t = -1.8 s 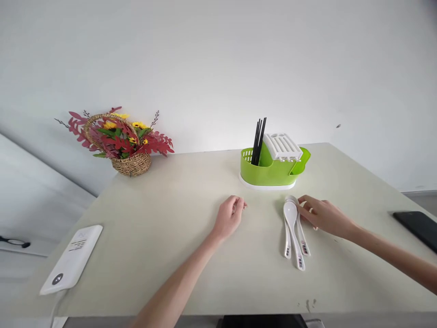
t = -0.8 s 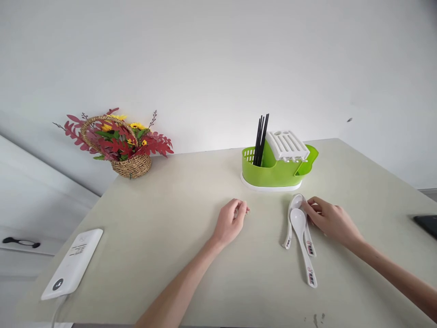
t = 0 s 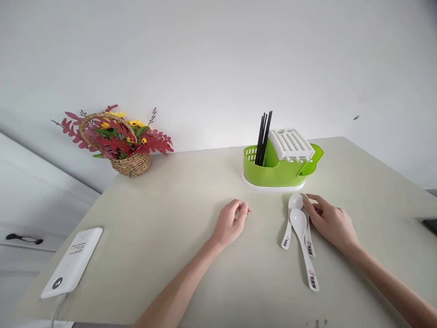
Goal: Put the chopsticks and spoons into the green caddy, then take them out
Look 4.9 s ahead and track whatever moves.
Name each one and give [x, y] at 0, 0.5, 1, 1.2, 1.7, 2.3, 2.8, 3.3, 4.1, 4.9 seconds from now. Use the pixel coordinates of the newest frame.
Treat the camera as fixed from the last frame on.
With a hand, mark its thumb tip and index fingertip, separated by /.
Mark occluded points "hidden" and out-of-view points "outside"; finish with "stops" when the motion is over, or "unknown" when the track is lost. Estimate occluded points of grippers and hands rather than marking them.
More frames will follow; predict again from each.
white soup spoon: [307, 228] [312, 215] [314, 210] [312, 209] [316, 223] [292, 186] [245, 140] [247, 149] stops
left hand: [248, 204]/[249, 215] [248, 204]/[249, 215] [249, 203]/[249, 214] [253, 203]/[252, 214] [336, 212]/[319, 226] [292, 168]/[287, 179] [239, 135]/[243, 134] [246, 143]/[249, 144] [231, 144]/[232, 142] [234, 183]/[236, 184]
right hand: [304, 201]/[303, 200] [316, 194]/[314, 203] [326, 190]/[320, 204] [328, 192]/[320, 205] [325, 199]/[323, 213] [326, 199]/[308, 204] [325, 199]/[308, 204] [322, 199]/[308, 204] [320, 199]/[307, 204] [299, 208]/[301, 208]

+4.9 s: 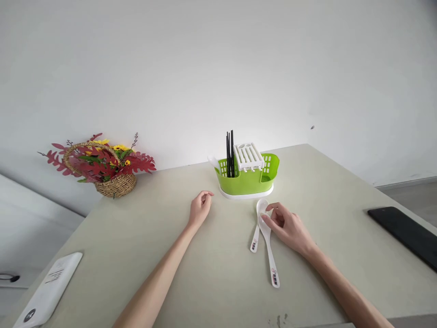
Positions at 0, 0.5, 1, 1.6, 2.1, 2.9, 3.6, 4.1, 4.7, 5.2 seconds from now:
white soup spoon: [269, 248] [269, 247] [271, 254] [275, 252] [262, 254] [238, 252] [209, 212] [191, 170] [213, 163] [219, 172]
left hand: [210, 197]/[213, 197] [217, 207]/[221, 211] [219, 210]/[223, 213] [220, 211]/[225, 215] [248, 234]/[250, 237] [244, 230]/[238, 240] [203, 202]/[205, 204] [181, 166]/[182, 170] [209, 164]/[206, 162] [219, 170]/[218, 171]
right hand: [263, 215]/[267, 214] [262, 216]/[265, 216] [262, 218]/[266, 226] [265, 215]/[269, 224] [257, 214]/[260, 226] [248, 216]/[250, 227] [250, 217]/[251, 225] [250, 218]/[251, 227] stops

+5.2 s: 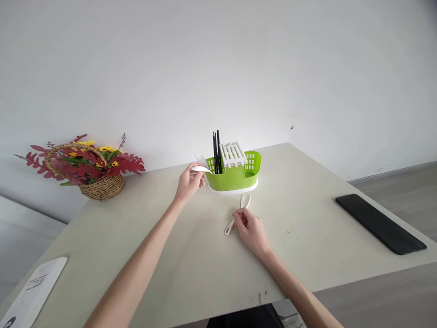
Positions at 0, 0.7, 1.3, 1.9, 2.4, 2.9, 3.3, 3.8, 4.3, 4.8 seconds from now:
white soup spoon: [238, 215] [237, 215] [235, 214] [235, 216] [233, 218] [235, 218] [236, 220] [235, 222] [233, 235] [231, 239]
left hand: [206, 169]/[205, 170] [203, 176]/[204, 171] [198, 195]/[199, 194] [203, 200]/[206, 201] [204, 202]/[207, 203] [204, 202]/[208, 202] [204, 202]/[207, 203] [204, 203]/[208, 204] [211, 210]/[214, 209] [226, 220]/[226, 217]
right hand: [235, 213]/[236, 221] [233, 215]/[234, 223] [232, 217]/[234, 224] [243, 212]/[253, 200] [237, 217]/[248, 201] [238, 216]/[246, 203] [239, 218]/[246, 205] [238, 221]/[241, 208] [234, 227]/[235, 209] [230, 231]/[230, 215]

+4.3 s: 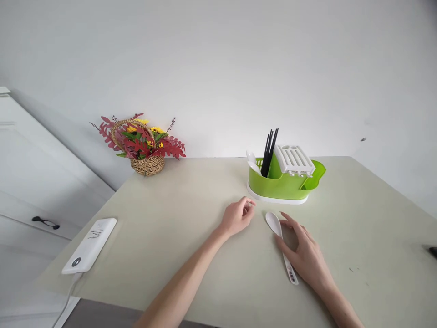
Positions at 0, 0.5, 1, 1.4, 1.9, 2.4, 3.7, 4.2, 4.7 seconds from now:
white soup spoon: [281, 244] [280, 248] [278, 249] [276, 243] [285, 261] [242, 214] [283, 178] [354, 182] [354, 182]
green utensil caddy: [283, 182] [283, 182] [283, 182] [283, 182] [283, 182] [283, 182] [283, 182] [282, 177] [302, 174]
left hand: [254, 208]/[256, 208] [272, 224]/[268, 220] [264, 217]/[263, 221] [257, 215]/[255, 219] [260, 231]/[259, 235] [204, 186]/[207, 182] [260, 186]/[260, 173] [277, 205]/[269, 192] [302, 210]/[292, 189]
right hand: [280, 234]/[281, 215] [275, 238]/[275, 219] [274, 240]/[271, 225] [276, 241]/[270, 234] [284, 249]/[277, 244] [288, 252]/[278, 239] [289, 246]/[279, 241] [290, 244]/[280, 240] [293, 244]/[282, 239]

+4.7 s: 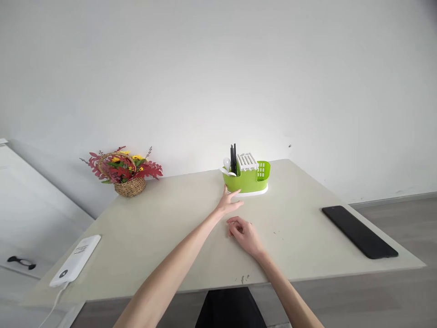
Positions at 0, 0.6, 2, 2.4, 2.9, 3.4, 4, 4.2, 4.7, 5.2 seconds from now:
green utensil caddy: [247, 179] [257, 179] stops
left hand: [245, 203]/[241, 191] [217, 206]/[217, 198] [180, 257]/[176, 237] [181, 258]/[177, 238] [181, 257]/[176, 238] [184, 251]/[179, 235] [189, 236]/[183, 223] [189, 232]/[184, 220] [190, 230]/[186, 218] [190, 237]/[187, 223]
right hand: [232, 225]/[227, 225] [230, 224]/[228, 226] [221, 242]/[225, 225] [218, 249]/[223, 230] [216, 244]/[222, 226] [215, 242]/[220, 224] [214, 240]/[218, 222] [215, 238]/[217, 221] [223, 237]/[218, 223] [265, 212]/[261, 210]

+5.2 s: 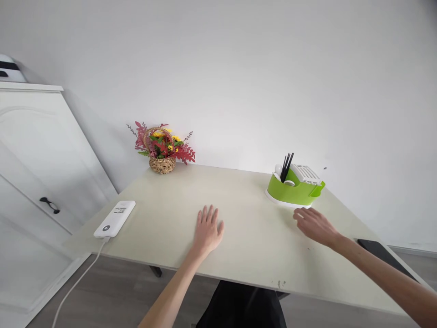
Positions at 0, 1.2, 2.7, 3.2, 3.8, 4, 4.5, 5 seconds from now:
green utensil caddy: [294, 190] [268, 196] [245, 211] stops
left hand: [222, 224]/[218, 211] [221, 228]/[217, 215] [219, 232]/[220, 218] [216, 231]/[219, 231] [218, 233]/[221, 234] stops
right hand: [299, 222]/[292, 219] [281, 225]/[277, 224] [280, 248]/[276, 249] stops

